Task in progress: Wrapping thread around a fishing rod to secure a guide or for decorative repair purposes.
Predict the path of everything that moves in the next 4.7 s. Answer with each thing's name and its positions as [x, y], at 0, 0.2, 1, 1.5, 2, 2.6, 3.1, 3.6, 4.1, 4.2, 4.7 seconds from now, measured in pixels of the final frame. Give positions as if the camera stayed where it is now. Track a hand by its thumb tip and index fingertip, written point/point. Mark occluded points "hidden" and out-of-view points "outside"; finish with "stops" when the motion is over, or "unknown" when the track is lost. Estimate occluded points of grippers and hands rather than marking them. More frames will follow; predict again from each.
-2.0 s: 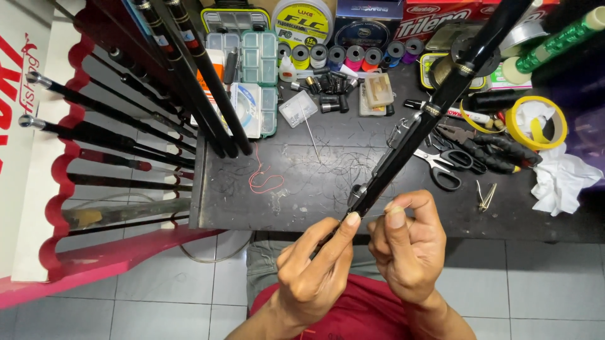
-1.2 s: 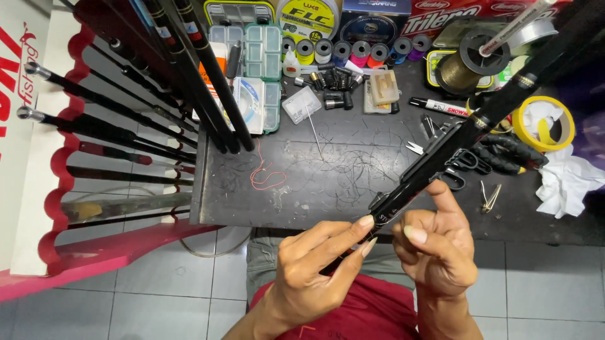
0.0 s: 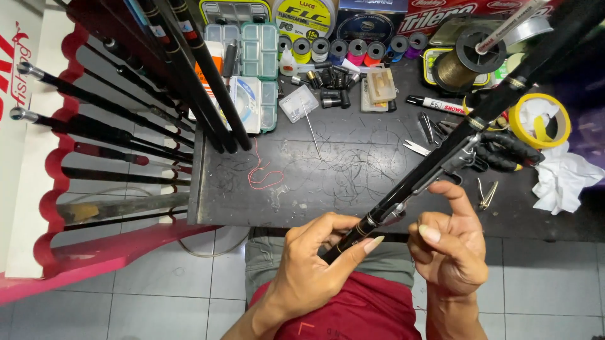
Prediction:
thin wrapping thread: [412, 199] [412, 201] [409, 201] [397, 209] [397, 207] hidden hidden [415, 198] [410, 199] [410, 199] [405, 196]
left hand: [373, 243]/[365, 230] [372, 244]/[372, 226] [375, 245]/[373, 231] [372, 233]/[358, 217] [369, 233]/[369, 215] [377, 240]/[378, 222] [383, 244]/[378, 225] [390, 248]/[389, 238] [403, 248]/[385, 245] [405, 250]/[388, 244] [389, 229]/[373, 240]
right hand: [429, 231]/[432, 189] [428, 231]/[432, 191] [425, 233]/[429, 199] [427, 233]/[432, 201] [433, 232]/[438, 203] [433, 235]/[439, 207] [430, 234]/[437, 206] [424, 234]/[430, 207] [420, 232]/[425, 207] [419, 231]/[425, 205] [414, 228]/[418, 201]

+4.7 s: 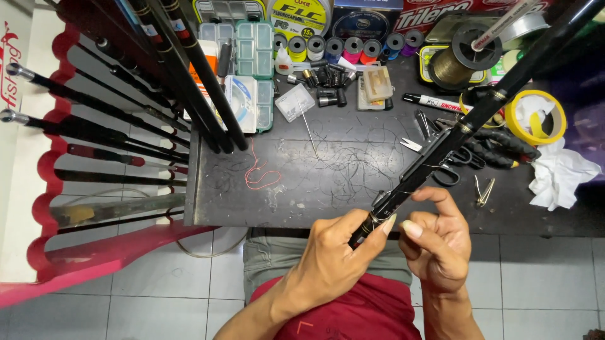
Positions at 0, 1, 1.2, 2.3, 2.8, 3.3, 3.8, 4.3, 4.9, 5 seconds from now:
black fishing rod with metal reel seat: [460, 134] [438, 130] [442, 130] [455, 131] [459, 131] [455, 129] [462, 132] stops
metal nail clipper: [483, 192] [482, 192] [488, 185] [407, 238] [402, 241] [396, 243] stops
left hand: [386, 227]/[370, 238] [364, 224]/[351, 230] [366, 223]/[350, 234] [376, 222]/[364, 222] [381, 221]/[361, 227] [376, 221]/[360, 226] [381, 227]/[363, 227] stops
right hand: [411, 225]/[415, 199] [474, 193]/[482, 190] [484, 190]/[487, 194] [397, 256]/[442, 244] [386, 256]/[435, 252] [382, 256]/[429, 253] [384, 256]/[425, 261] [384, 256]/[426, 261] stops

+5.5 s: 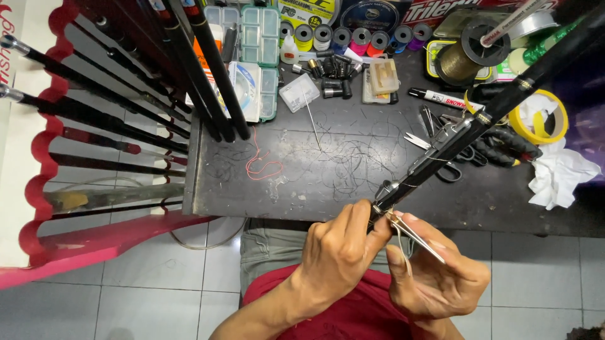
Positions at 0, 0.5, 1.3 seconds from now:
black fishing rod with metal reel seat: [475, 126] [472, 124] [485, 144]
metal nail clipper: [408, 235] [406, 233] [444, 221]
thin wrapping thread: [408, 185] [408, 184] [422, 199]
left hand: [389, 215]/[367, 223] [390, 214]/[365, 219] [389, 232]/[377, 235]
right hand: [391, 251]/[440, 248] [387, 248]/[436, 246] [412, 216]/[421, 196]

